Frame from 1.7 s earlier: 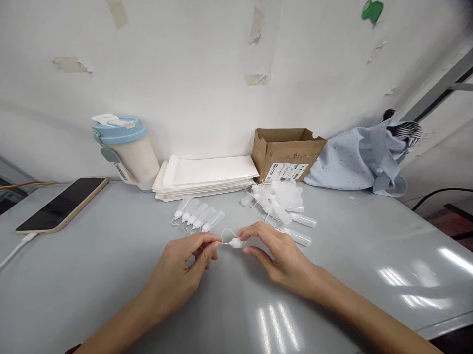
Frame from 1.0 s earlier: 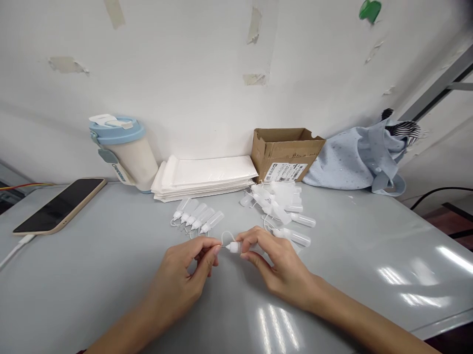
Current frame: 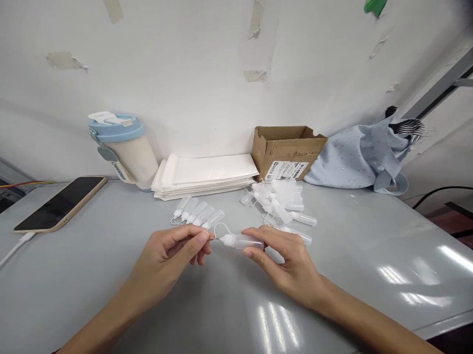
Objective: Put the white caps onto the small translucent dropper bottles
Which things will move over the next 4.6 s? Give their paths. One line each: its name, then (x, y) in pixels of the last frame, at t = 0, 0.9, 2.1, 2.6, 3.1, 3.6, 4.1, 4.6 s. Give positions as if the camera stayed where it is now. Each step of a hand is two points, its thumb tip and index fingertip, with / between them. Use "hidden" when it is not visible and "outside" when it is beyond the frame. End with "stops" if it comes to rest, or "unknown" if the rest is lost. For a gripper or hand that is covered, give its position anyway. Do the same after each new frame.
small translucent dropper bottle: (242, 241) (240, 247) (233, 231) (223, 221) stops
small translucent dropper bottle: (299, 235) (299, 235) hidden hidden (278, 229) (257, 232) (253, 241) (252, 246)
left hand: (207, 234)/(212, 246) (215, 240)/(215, 255) (213, 248)/(215, 254) (205, 239)/(202, 249) (207, 239)/(197, 257) (218, 244)/(219, 245) (213, 239)/(217, 237) (209, 233)/(209, 250)
right hand: (247, 249)/(240, 236) (245, 255)/(237, 244) (256, 225)/(255, 214) (280, 232)/(294, 241) (282, 237)/(277, 229) (260, 230)/(256, 228) (255, 235)/(248, 238) (252, 238)/(247, 242)

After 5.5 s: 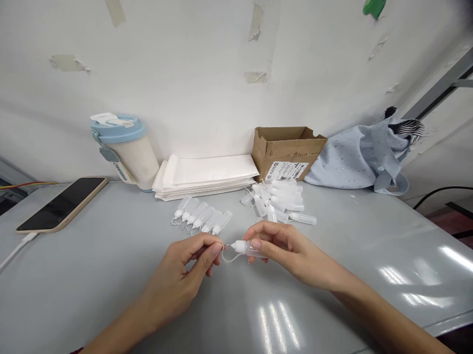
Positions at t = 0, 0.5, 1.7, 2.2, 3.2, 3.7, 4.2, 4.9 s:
small translucent dropper bottle: (249, 249) (249, 249) (247, 253) (246, 256) (231, 229) (228, 225) stops
small translucent dropper bottle: (288, 238) (288, 238) (288, 238) (288, 238) (281, 236) (281, 237) (268, 241) (257, 247)
left hand: (219, 245)/(223, 262) (220, 249)/(221, 269) (222, 254)/(223, 272) (222, 256)/(223, 273) (212, 246)/(209, 259) (211, 244)/(205, 259) (221, 253)/(223, 255) (221, 242)/(219, 263)
right hand: (251, 241)/(244, 247) (247, 243)/(242, 247) (244, 251)/(239, 254) (243, 252)/(238, 256) (270, 218)/(270, 224) (283, 239)/(284, 239) (263, 247)/(261, 244) (254, 254)/(250, 247)

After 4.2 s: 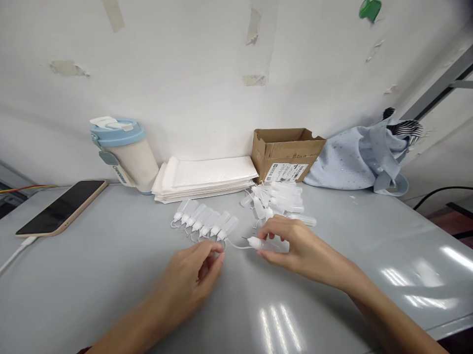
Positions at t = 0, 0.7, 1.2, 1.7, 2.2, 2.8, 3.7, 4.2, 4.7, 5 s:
small translucent dropper bottle: (268, 244) (257, 250) (255, 251) stops
left hand: (221, 255)/(223, 258) (220, 245)/(219, 266) (223, 251)/(223, 275) (223, 249)/(224, 272) (222, 250)/(223, 273) (226, 257)/(226, 280) (224, 253)/(227, 277) (224, 257)/(225, 281) (224, 258)/(225, 282) (223, 259)/(228, 269)
right hand: (263, 250)/(261, 246) (254, 257)/(250, 250) (251, 258)/(247, 249) (251, 261)/(248, 253) (250, 259)/(246, 251) (249, 266)/(243, 255) (253, 261)/(249, 252) (253, 265)/(248, 257) stops

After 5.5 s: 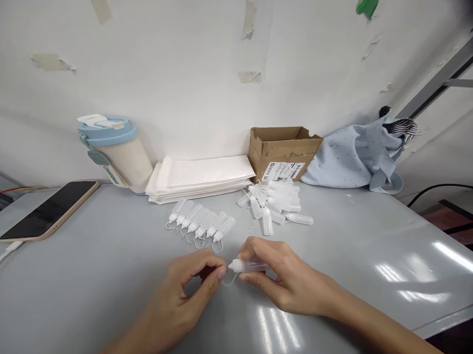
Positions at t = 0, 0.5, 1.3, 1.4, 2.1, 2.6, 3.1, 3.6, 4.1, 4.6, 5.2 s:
small translucent dropper bottle: (249, 265) (248, 265) (248, 261) (248, 260) (249, 258) (251, 262) (251, 260) (205, 222) (204, 216) stops
small translucent dropper bottle: (267, 220) (267, 220) (267, 220) (267, 220) (267, 220) (267, 220) (267, 220) (267, 220) (268, 224) (257, 226) (244, 255)
left hand: (225, 267)/(223, 289) (225, 270)/(227, 287) (218, 265)/(226, 271) (219, 266)/(226, 272) (215, 263)/(223, 266) (212, 270)/(224, 268) (210, 267)/(220, 259) (197, 238)/(197, 244) (181, 228)/(183, 223) (197, 231)/(197, 228) (210, 242)/(213, 248)
right hand: (245, 276)/(243, 270) (245, 277)/(242, 269) (242, 272)/(243, 265) (242, 270)/(242, 263) (245, 270)/(244, 260) (244, 274)/(246, 266) (244, 272)/(246, 261) (260, 227)/(257, 218) (268, 220)/(270, 220) (258, 232)/(258, 225) (243, 264)/(238, 251)

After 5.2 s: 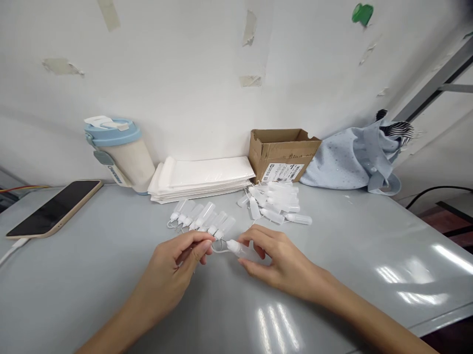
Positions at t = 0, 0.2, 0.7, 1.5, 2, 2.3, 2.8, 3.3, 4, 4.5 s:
small translucent dropper bottle: (243, 251) (240, 259) (240, 262) (244, 262) (241, 258) (241, 260) (244, 254) (242, 258) (241, 261) (239, 265)
left hand: (211, 240)/(213, 246) (212, 246)/(221, 250) (213, 247)/(222, 256) (218, 252)/(222, 268) (218, 252)/(215, 269) (219, 253)/(218, 271) (214, 247)/(218, 259) (217, 250)/(217, 264) (219, 254)/(220, 270) (216, 265)/(210, 285)
right hand: (243, 262)/(237, 249) (241, 270)/(234, 256) (239, 276)/(232, 262) (238, 270)/(231, 263) (235, 268)/(233, 267) (234, 269)/(230, 265) (237, 261)/(231, 257) (235, 267)/(231, 265) (234, 269)/(231, 267) (233, 273)/(228, 264)

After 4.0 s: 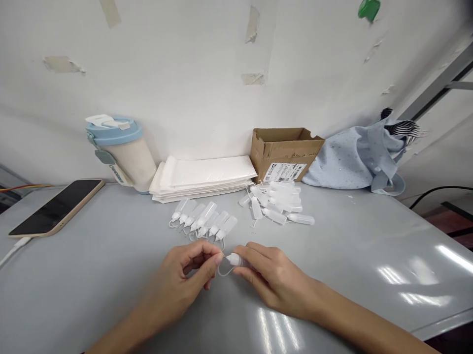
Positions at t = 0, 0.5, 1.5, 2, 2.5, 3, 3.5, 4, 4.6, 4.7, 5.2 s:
small translucent dropper bottle: (244, 262) (242, 266) (213, 218) stops
small translucent dropper bottle: (256, 208) (256, 208) (257, 207) (248, 225) (249, 230) (245, 237) (246, 237) (246, 236) (246, 239) (246, 240) (245, 243)
left hand: (221, 255)/(222, 270) (218, 265)/(212, 286) (201, 239)/(189, 255) (205, 237)/(205, 234) (208, 247)/(215, 247) (210, 250)/(218, 251) (211, 249)/(221, 251) (214, 252)/(221, 261) (214, 255)/(221, 262) (213, 256)/(222, 263) (214, 260)/(225, 264)
right hand: (237, 269)/(233, 267) (235, 273)/(230, 265) (261, 218)/(255, 219) (257, 228)/(253, 226) (258, 229)/(251, 228) (254, 232)/(248, 234) (254, 233)/(247, 235) (254, 231)/(247, 234) (253, 235)/(246, 235) (253, 236)/(244, 236) (250, 241)/(241, 240)

